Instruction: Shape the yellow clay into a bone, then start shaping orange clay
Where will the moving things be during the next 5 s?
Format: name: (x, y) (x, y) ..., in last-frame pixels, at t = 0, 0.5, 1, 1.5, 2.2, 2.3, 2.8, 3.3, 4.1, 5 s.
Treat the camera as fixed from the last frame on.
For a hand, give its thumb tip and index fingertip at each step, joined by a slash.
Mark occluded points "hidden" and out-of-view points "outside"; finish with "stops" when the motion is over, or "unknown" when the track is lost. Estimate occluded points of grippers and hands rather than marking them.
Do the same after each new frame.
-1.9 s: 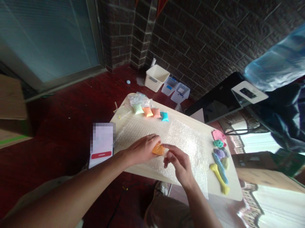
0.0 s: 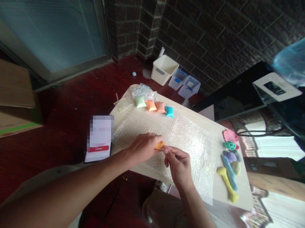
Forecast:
orange clay in clear packet: (160, 146) (164, 148) (163, 149) (164, 159) (165, 140) (164, 140) (160, 143) (164, 144) (160, 149) (156, 153)
left hand: (163, 148)/(158, 148) (162, 152)/(162, 151) (175, 160)/(166, 154) (181, 153)/(169, 161) (172, 138)/(169, 145) (167, 133)/(165, 144) (165, 134)/(160, 143) (167, 133)/(160, 144) (168, 157)/(162, 154) (159, 158)/(157, 155)
right hand: (165, 150)/(162, 149) (163, 154)/(163, 154) (173, 151)/(170, 156) (175, 158)/(172, 161) (177, 146)/(173, 144) (178, 146)/(172, 141) (166, 156)/(165, 140) (168, 153)/(168, 142) (171, 155)/(166, 149) (153, 170)/(154, 152)

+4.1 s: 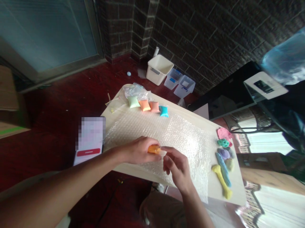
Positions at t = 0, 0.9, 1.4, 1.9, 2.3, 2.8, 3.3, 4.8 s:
orange clay in clear packet: (154, 149) (150, 154) (152, 155) (154, 156) (156, 156) (155, 161) (151, 146) (154, 151)
left hand: (162, 157)/(157, 154) (153, 159)/(151, 156) (152, 160)/(149, 158) (156, 165)/(154, 161) (157, 159)/(154, 157) (156, 161)/(154, 159) (153, 150)/(151, 146) (153, 149)/(154, 146)
right hand: (164, 155)/(160, 150) (147, 171)/(148, 153) (141, 177)/(147, 168) (143, 179)/(149, 166) (148, 176)/(151, 153) (146, 178)/(147, 166) (162, 163)/(161, 148) (156, 166)/(154, 148)

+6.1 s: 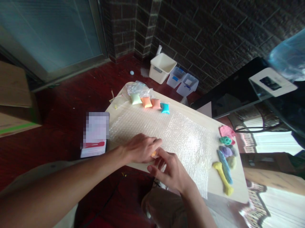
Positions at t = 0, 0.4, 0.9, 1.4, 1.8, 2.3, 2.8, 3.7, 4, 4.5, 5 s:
orange clay in clear packet: (154, 154) (155, 159) (155, 153) (156, 143) (158, 144) (158, 147) (157, 147) (157, 147) (155, 151) (156, 153) (158, 151)
left hand: (157, 154)/(155, 149) (156, 158)/(155, 153) (156, 162)/(153, 155) (160, 148)/(156, 142) (160, 150)/(156, 142) (158, 150)/(156, 144) (156, 148)/(155, 143) (164, 146)/(165, 145) (163, 145)/(162, 148) (160, 143)/(159, 150) (160, 143)/(161, 143)
right hand: (149, 168)/(151, 162) (143, 172)/(151, 166) (151, 163)/(150, 157) (162, 150)/(161, 141) (160, 151)/(161, 142) (158, 152)/(159, 143) (158, 155)/(157, 143) (163, 150)/(159, 147) (161, 152)/(156, 151) (155, 154)/(152, 154) (156, 153)/(154, 151)

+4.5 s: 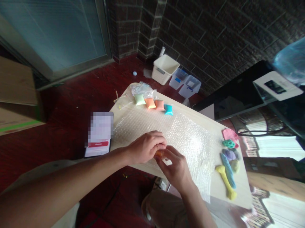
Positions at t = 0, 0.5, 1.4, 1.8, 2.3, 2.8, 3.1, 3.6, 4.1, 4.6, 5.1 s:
orange clay in clear packet: (160, 154) (162, 153) (164, 144) (161, 146) (157, 148) (158, 148) (158, 147) (159, 147) (154, 147) (158, 143) (159, 144)
left hand: (165, 144)/(163, 151) (164, 145)/(165, 144) (166, 151)/(165, 146) (165, 154)/(160, 149) (160, 153)/(159, 149) (154, 158)/(151, 159) (154, 156)/(152, 156) (163, 155)/(165, 141) (158, 154)/(163, 141) (165, 151)/(166, 137) (165, 147)/(170, 132)
right hand: (159, 156)/(156, 155) (160, 155)/(157, 153) (168, 152)/(170, 144) (164, 155)/(164, 146) (157, 164)/(154, 146) (149, 171)/(150, 153) (150, 167)/(151, 149) (157, 160)/(156, 142) (150, 164)/(150, 143) (162, 157)/(161, 142) (162, 156)/(161, 141)

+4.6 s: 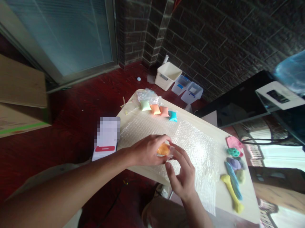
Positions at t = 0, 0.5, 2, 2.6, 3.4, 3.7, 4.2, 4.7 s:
orange clay in clear packet: (163, 149) (165, 151) (166, 153) (161, 156) (166, 154) stops
left hand: (170, 158)/(172, 144) (170, 154)/(176, 139) (169, 158)/(177, 138) (162, 166)/(165, 152) (165, 158)/(160, 155) (165, 160)/(160, 156) (167, 160)/(160, 157) (167, 160)/(165, 149)
right hand: (168, 164)/(168, 149) (168, 163)/(167, 148) (164, 166)/(162, 147) (160, 169)/(158, 151) (166, 158)/(170, 152) (165, 159)/(167, 153) (168, 160)/(166, 155) (167, 164)/(163, 153)

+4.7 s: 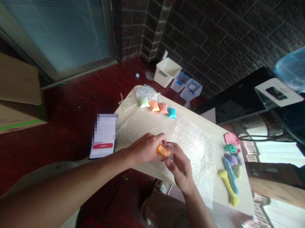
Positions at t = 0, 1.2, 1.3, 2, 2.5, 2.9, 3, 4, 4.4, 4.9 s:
orange clay in clear packet: (163, 151) (164, 151) (163, 150) (163, 153) (164, 153) (162, 150) (162, 151) (167, 155) (171, 140) (174, 149)
left hand: (166, 156)/(164, 146) (166, 157)/(168, 137) (165, 157)/(168, 135) (166, 160)/(169, 134) (167, 159)/(172, 134) (168, 162)/(167, 144) (169, 162)/(167, 143) unknown
right hand: (166, 160)/(162, 149) (166, 158)/(161, 149) (169, 160)/(162, 149) (163, 162)/(157, 150) (171, 160)/(163, 145) (166, 152)/(160, 150) (166, 153)/(163, 149) (165, 157)/(163, 151) (180, 146)/(175, 143) (167, 160)/(175, 143)

